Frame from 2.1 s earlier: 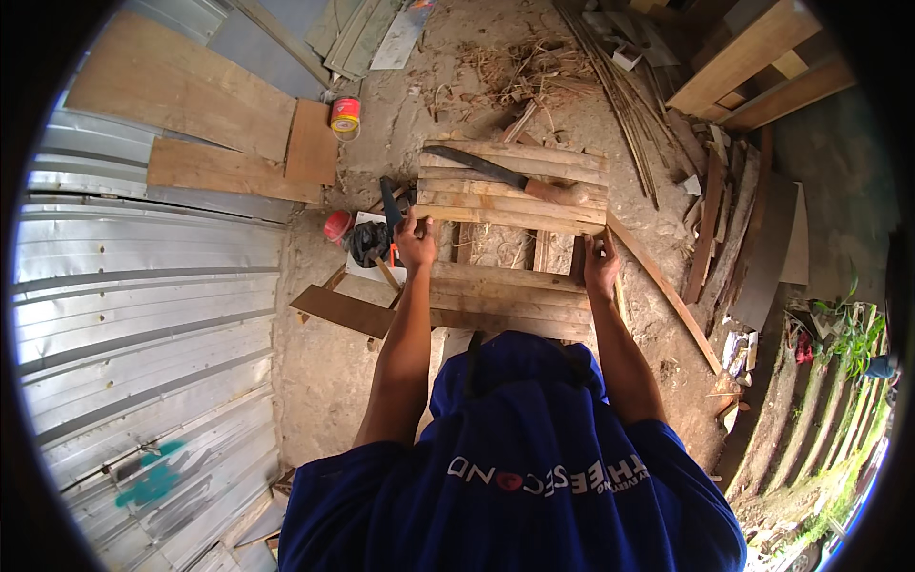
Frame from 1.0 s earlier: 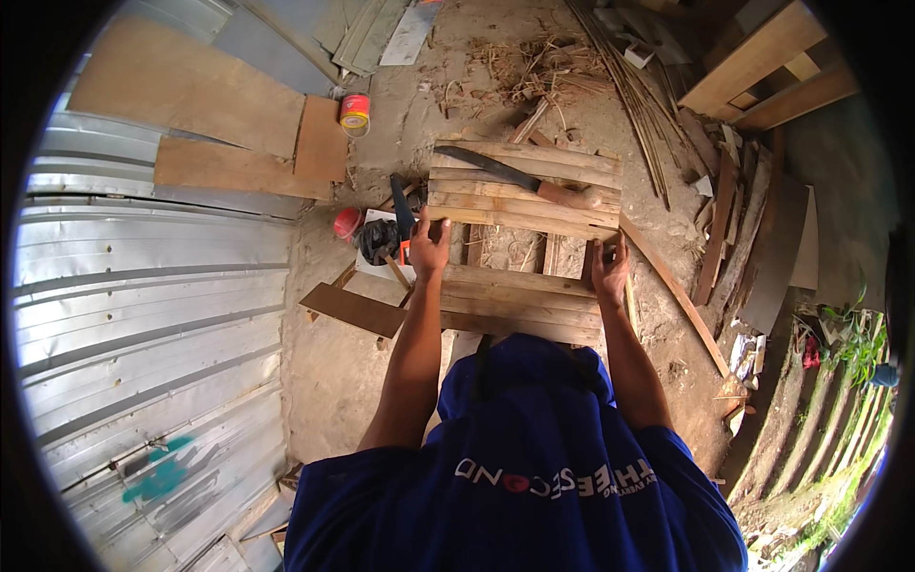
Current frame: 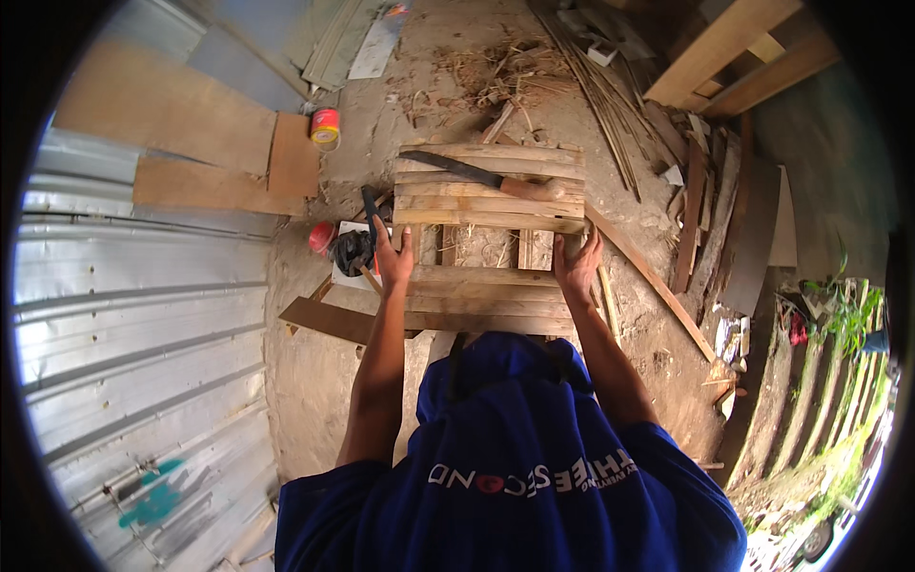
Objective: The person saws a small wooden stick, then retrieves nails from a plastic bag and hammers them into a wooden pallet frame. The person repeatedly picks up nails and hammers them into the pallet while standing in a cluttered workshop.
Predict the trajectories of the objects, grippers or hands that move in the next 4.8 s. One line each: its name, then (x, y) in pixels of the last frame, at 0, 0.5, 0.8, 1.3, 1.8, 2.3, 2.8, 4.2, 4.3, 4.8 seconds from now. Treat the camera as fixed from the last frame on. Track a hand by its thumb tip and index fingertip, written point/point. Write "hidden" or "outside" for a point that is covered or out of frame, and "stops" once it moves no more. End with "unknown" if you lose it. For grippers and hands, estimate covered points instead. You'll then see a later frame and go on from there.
claw hammer with wooden handle: hidden hidden (370, 278) (370, 278) (370, 278) (370, 278) (370, 278) (337, 264) (348, 272) (550, 305)
left hand: (408, 228)/(374, 215) (372, 299)/(358, 291) (347, 323)/(344, 320) (345, 300)/(348, 294) (367, 265)/(365, 254) (361, 260)/(362, 251) (361, 259)/(362, 252) (313, 304)/(316, 302) (321, 308)/(324, 305) (401, 215)/(399, 212)
right hand: (560, 238)/(596, 224) (467, 270)/(473, 236) (410, 288)/(408, 258) (360, 302)/(364, 297) (369, 251)/(370, 248) (369, 253)/(371, 248) (364, 244)/(366, 241) (332, 286)/(345, 291) (346, 301)/(358, 305) (535, 325)/(546, 337)

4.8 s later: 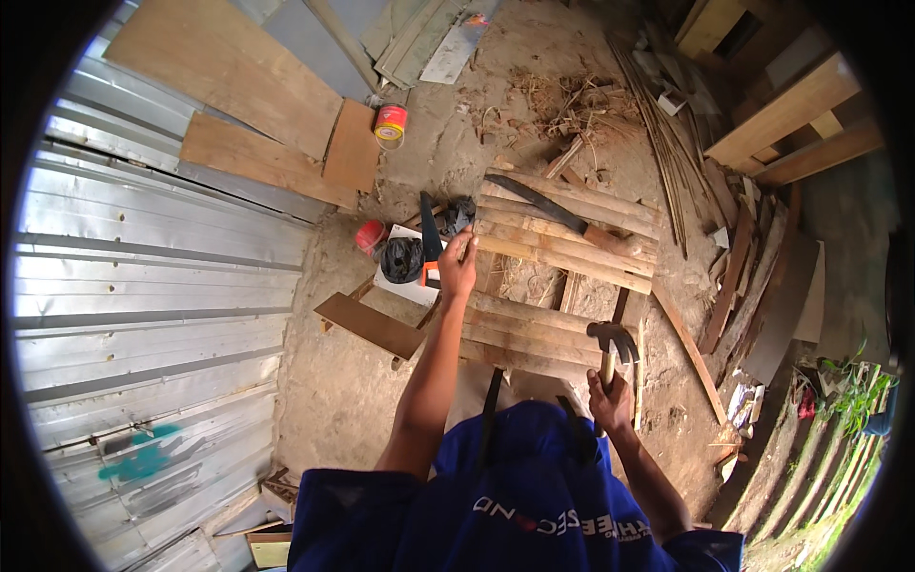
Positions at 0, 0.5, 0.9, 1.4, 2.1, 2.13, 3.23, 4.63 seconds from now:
claw hammer with wooden handle: (609, 357) (658, 313) (657, 289) (657, 289) (665, 314) (665, 316) (627, 303) (501, 253)
right hand: (589, 374)/(595, 385) (636, 310)/(641, 314) (635, 290)/(640, 291) (637, 291)/(642, 288) (645, 313)/(649, 310) (644, 313)/(649, 310) (611, 315)/(620, 309) (499, 268)/(515, 270)

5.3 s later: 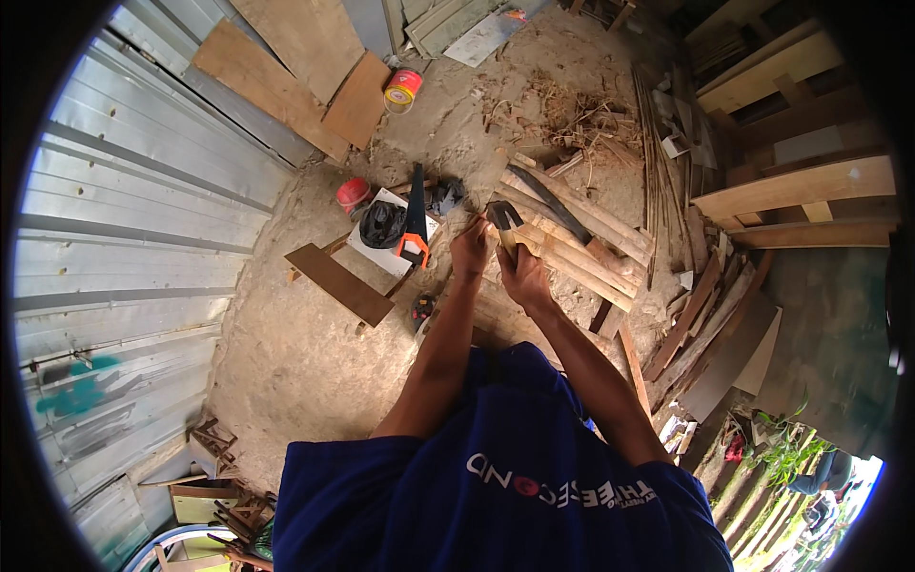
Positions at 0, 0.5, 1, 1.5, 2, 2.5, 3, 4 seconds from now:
claw hammer with wooden handle: (508, 233) (511, 236) (518, 239) (516, 247) (506, 245) (506, 252) (506, 255) (514, 248)
right hand: (496, 255)/(512, 255) (497, 253)/(511, 250) (506, 255)/(518, 262) (504, 261)/(514, 273) (490, 255)/(504, 257) (490, 266)/(504, 268) stops

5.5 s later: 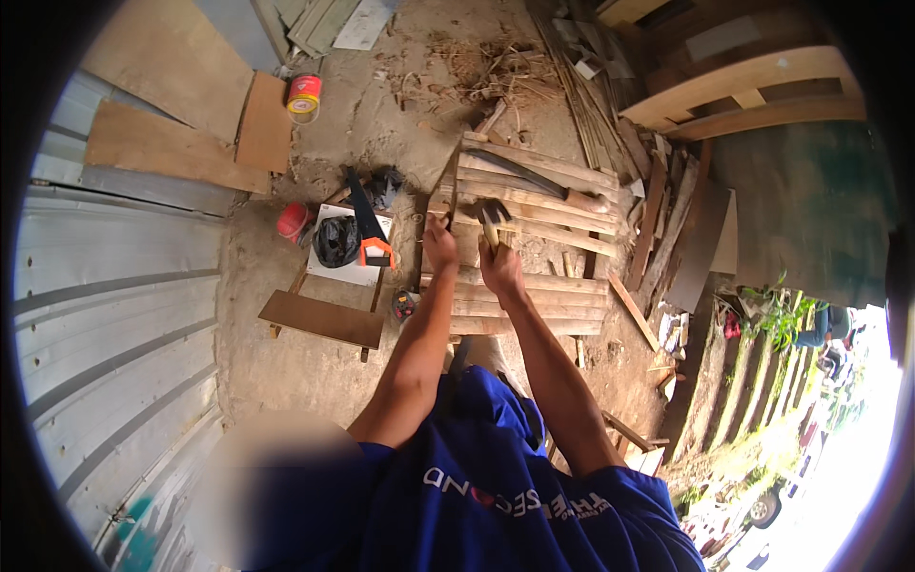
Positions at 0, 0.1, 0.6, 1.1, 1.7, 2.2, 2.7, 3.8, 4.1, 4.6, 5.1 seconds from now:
claw hammer with wooden handle: (492, 229) (504, 226) (496, 242) (481, 291) (514, 311) hidden hidden (472, 290) (494, 291) (636, 288) (621, 240)
left hand: (430, 212)/(446, 217) (429, 213)/(443, 216) (403, 244)/(427, 240) (374, 331)/(386, 324) (335, 286)/(342, 285) (348, 258)/(339, 243) (339, 249)/(337, 245) (418, 338)/(416, 335) (467, 333)/(464, 329) (541, 277)/(539, 281) (567, 238)/(563, 240)
right hand: (481, 239)/(492, 254) (489, 238)/(496, 251) (488, 258)/(501, 262) (490, 308)/(500, 289) (358, 268)/(362, 264) (352, 242)/(348, 237) (352, 238)/(353, 233) (481, 313)/(496, 286) (504, 313)/(513, 296) (609, 291)/(610, 301) (595, 248)/(596, 250)

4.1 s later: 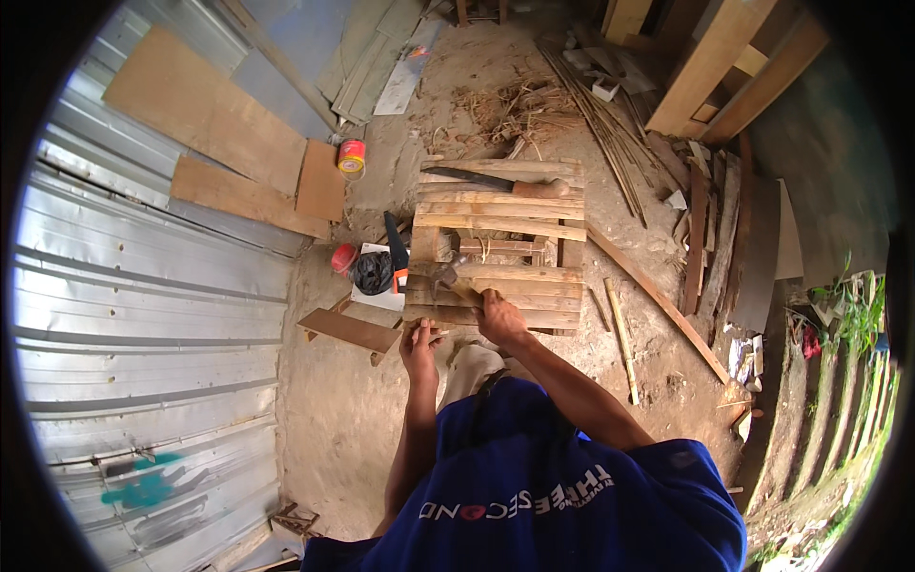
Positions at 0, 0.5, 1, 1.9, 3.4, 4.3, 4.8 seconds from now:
claw hammer with wooden handle: (460, 287) (626, 276) (606, 230) (604, 234) (595, 237) (599, 233) (603, 233)
left hand: (422, 320)/(425, 319) (512, 275)/(514, 281) (543, 235)/(543, 240) (544, 245)/(544, 247) (563, 243)/(564, 238) (570, 238)/(571, 233) (567, 233)/(566, 232)
right hand: (476, 311)/(489, 297) (594, 284)/(601, 297) (578, 242)/(584, 247) (575, 239)/(580, 243) (570, 245)/(575, 259) (571, 240)/(582, 255) (577, 241)/(584, 256)

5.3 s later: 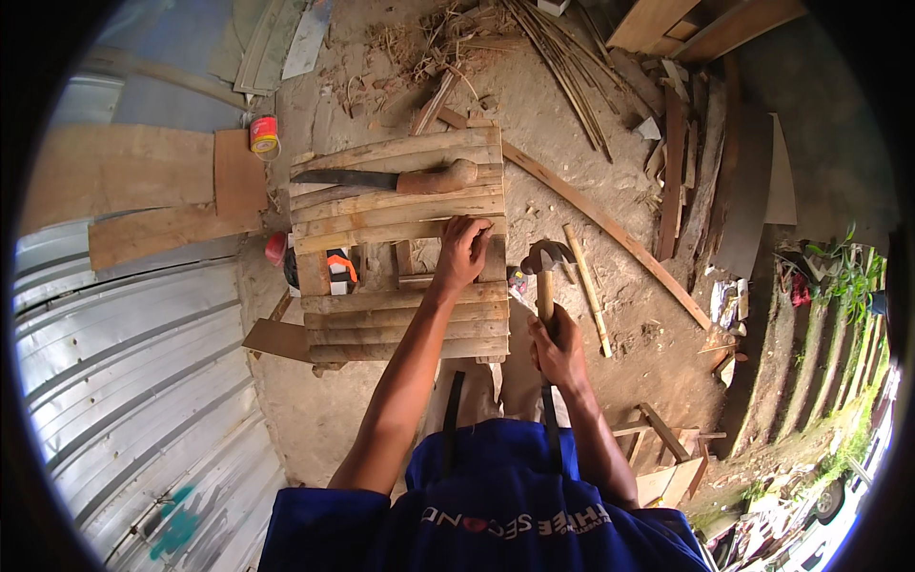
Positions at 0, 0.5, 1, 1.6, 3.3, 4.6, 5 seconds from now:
claw hammer with wooden handle: (545, 283) (540, 301) (550, 306) (525, 290) (544, 292) (524, 245) (538, 265)
left hand: (488, 231)/(488, 226) (494, 227)/(491, 222) (485, 227)/(486, 221) (485, 231)/(488, 225) (483, 243)/(476, 211) (487, 221)/(474, 200) (491, 212)/(477, 189)
right hand: (533, 315)/(537, 322) (522, 328)/(526, 327) (526, 329)/(533, 323) (513, 311)/(527, 298) (524, 316)/(530, 307) (499, 264)/(515, 252) (514, 275)/(527, 266)

